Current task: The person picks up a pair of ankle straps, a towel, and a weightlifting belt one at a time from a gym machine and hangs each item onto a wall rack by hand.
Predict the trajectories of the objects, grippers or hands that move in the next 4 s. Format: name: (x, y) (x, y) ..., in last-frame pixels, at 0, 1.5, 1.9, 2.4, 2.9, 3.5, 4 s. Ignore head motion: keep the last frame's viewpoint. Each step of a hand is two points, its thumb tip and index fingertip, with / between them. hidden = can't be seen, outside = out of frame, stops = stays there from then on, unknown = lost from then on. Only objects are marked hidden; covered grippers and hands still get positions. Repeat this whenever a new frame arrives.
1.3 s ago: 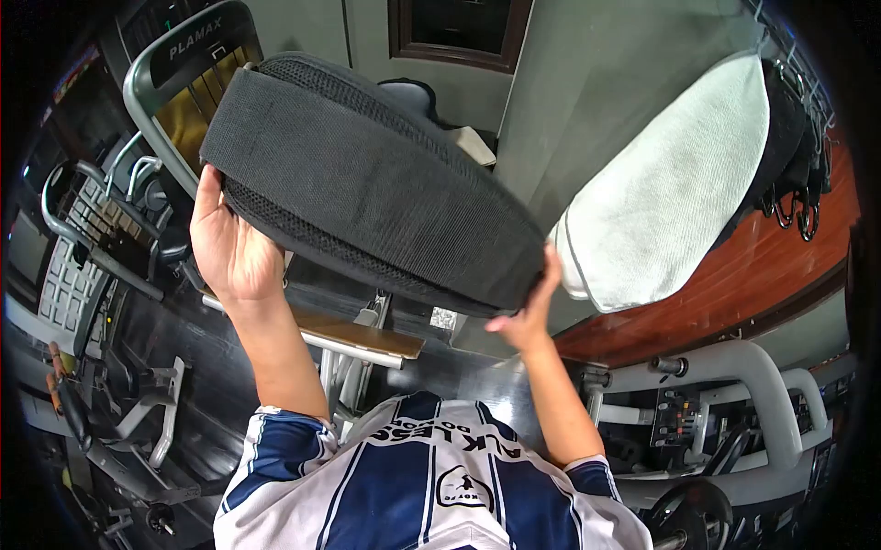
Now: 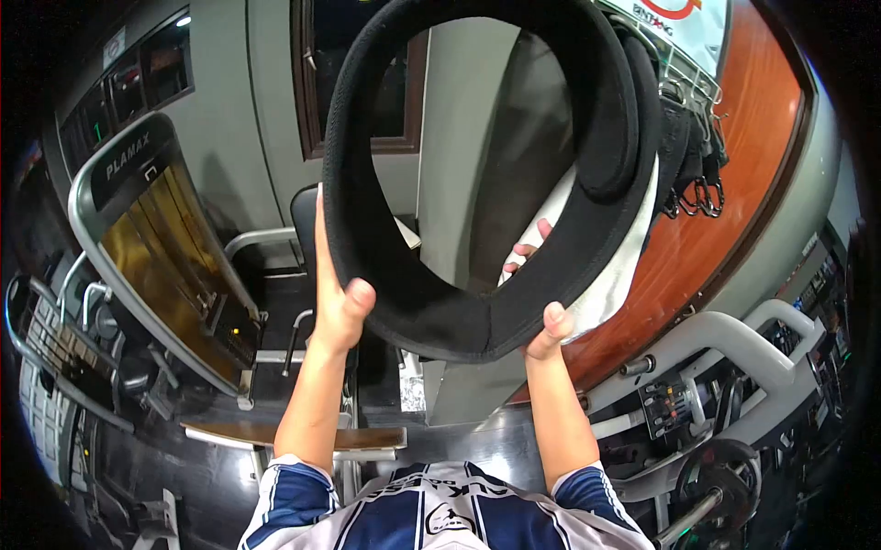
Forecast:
black weightlifting belt: (482, 323) (532, 229) stops
left hand: (368, 284)/(315, 194) (472, 346)/(434, 297) (425, 423)/(418, 398) (336, 474)/(330, 450) (275, 529)/(266, 512) outside outside
right hand: (550, 301)/(554, 222) (507, 365)/(501, 335) (451, 403)/(435, 402) (369, 436)/(358, 435) (273, 467)/(268, 464) (241, 485)/(225, 480) (227, 471)/(208, 464)

